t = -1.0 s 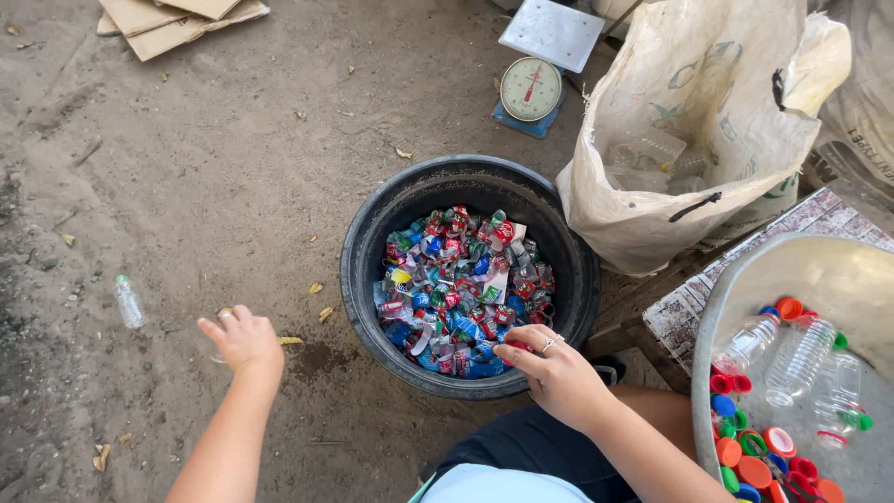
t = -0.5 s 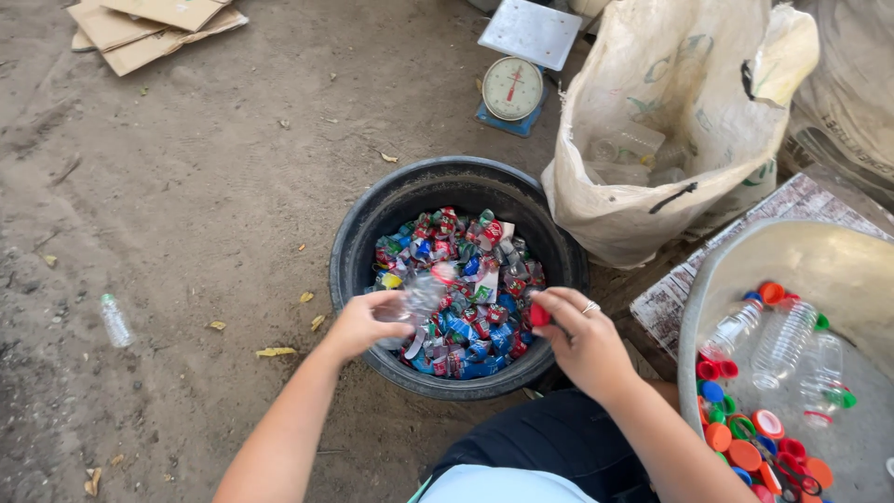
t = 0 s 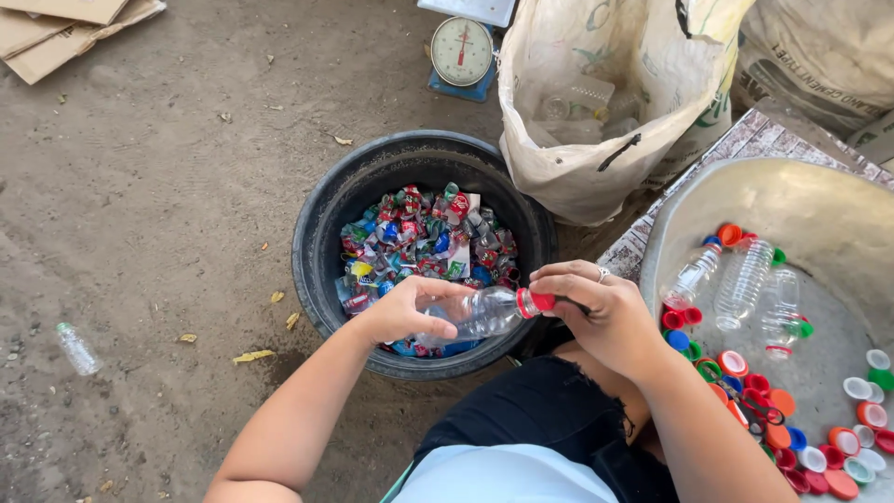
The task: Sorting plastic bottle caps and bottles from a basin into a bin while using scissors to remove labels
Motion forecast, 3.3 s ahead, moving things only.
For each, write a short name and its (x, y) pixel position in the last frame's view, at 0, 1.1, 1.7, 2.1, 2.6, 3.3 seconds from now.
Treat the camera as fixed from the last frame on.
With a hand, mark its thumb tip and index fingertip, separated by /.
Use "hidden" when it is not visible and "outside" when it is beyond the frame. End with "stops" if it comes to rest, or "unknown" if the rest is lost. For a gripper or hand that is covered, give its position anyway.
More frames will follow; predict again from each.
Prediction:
clear plastic bottle with red neck ring: (475, 313) (486, 313) (532, 333) (655, 391) (635, 358) (552, 79)
red bottle cap: (541, 300) (548, 317) (588, 335) (759, 410) hidden hidden
left hand: (459, 338)/(474, 293) (483, 326)/(504, 318) (515, 350)/(532, 306) (645, 366)/(647, 389) (614, 328)/(639, 363) (541, 67)/(543, 81)
right hand: (542, 300)/(534, 289) (549, 284)/(559, 330) (590, 340)/(586, 339) (735, 410)/(754, 385) (727, 419)/(754, 394) (742, 420)/(749, 410)

